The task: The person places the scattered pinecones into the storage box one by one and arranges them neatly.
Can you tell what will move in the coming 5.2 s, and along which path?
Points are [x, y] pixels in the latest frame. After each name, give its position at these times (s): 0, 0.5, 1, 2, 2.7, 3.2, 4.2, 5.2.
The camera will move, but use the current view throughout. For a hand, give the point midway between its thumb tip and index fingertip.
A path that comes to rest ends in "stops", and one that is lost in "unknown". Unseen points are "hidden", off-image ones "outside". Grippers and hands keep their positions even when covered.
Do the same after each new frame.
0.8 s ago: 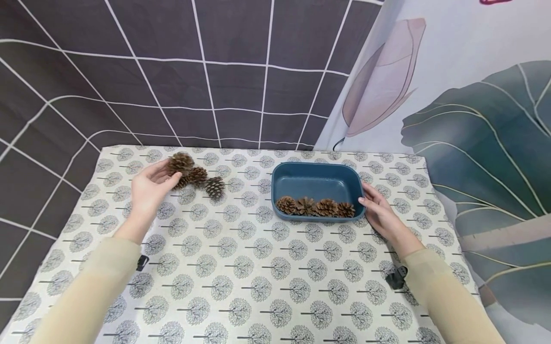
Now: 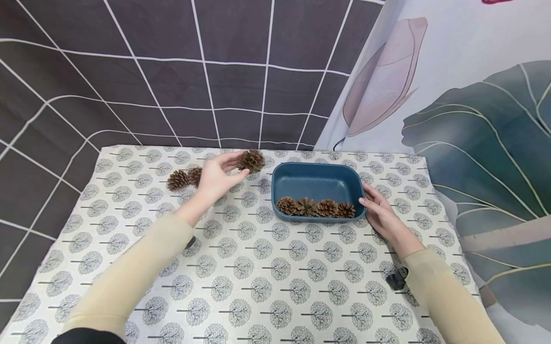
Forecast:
brown pinecone: [251, 161] [281, 172] [290, 179] [288, 188] stops
left hand: [248, 162] [281, 170] [292, 179] [296, 186] [296, 184] [290, 178] [208, 165] [175, 179]

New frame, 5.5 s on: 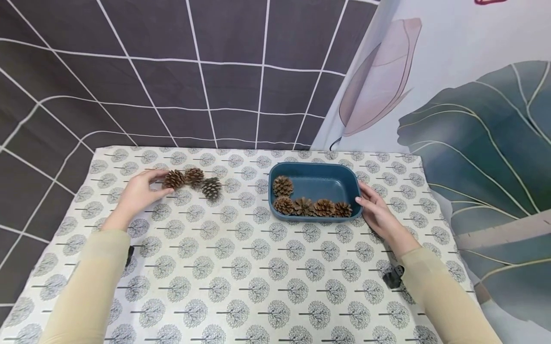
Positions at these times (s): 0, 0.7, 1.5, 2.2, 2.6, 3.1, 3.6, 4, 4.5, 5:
brown pinecone: [174, 180] [171, 179] [192, 167] [251, 163] [279, 163] [302, 172] [306, 182] [301, 186] stops
left hand: [172, 180] [169, 178] [190, 165] [251, 160] [281, 160] [305, 170] [311, 180] [308, 183] stops

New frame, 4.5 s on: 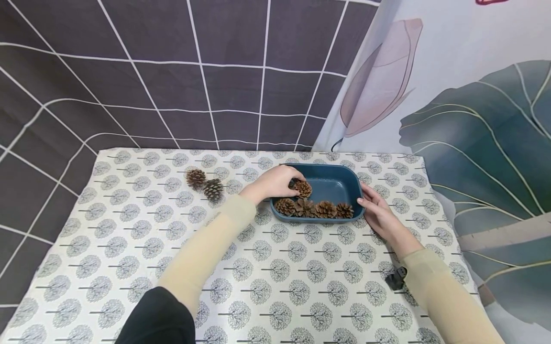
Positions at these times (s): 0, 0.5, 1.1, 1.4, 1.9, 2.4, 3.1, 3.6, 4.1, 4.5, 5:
brown pinecone: [196, 179] [196, 179] [196, 179] [196, 179] [196, 179] [196, 179] [196, 178] [196, 177] [195, 177] [194, 167] [215, 162]
left hand: [306, 186] [306, 186] [288, 175] [264, 173] [221, 167] [193, 172] [192, 180] [193, 179] [192, 177] [191, 168] [213, 163]

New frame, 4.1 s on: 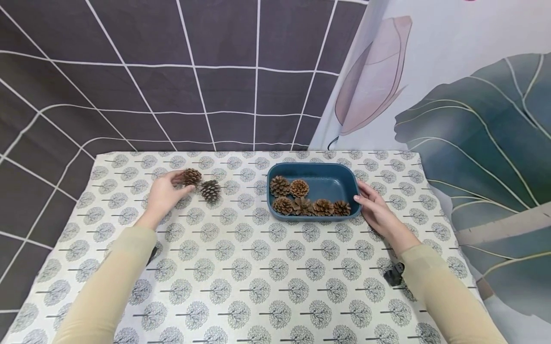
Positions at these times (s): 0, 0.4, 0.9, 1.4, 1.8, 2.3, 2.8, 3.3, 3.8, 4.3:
brown pinecone: [191, 178] [189, 168] [210, 163] [246, 160] [278, 163] [302, 169] [316, 177] [321, 186] [318, 189] [318, 191]
left hand: [190, 178] [188, 170] [209, 164] [246, 161] [279, 162] [304, 168] [319, 177] [325, 186] stops

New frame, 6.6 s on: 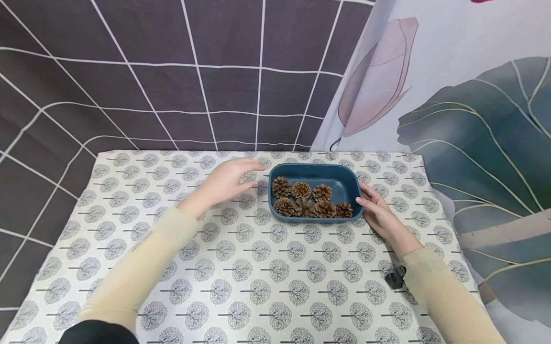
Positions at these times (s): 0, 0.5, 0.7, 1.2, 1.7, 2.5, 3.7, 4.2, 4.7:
dark brown pinecone: [212, 190] [212, 190] [212, 190] [212, 191] [213, 186] [216, 178] [292, 170] [323, 176] [340, 179]
left hand: [264, 175] [235, 186] [227, 190] [218, 192] [218, 186] [223, 177] [301, 169] [332, 175] [350, 178]

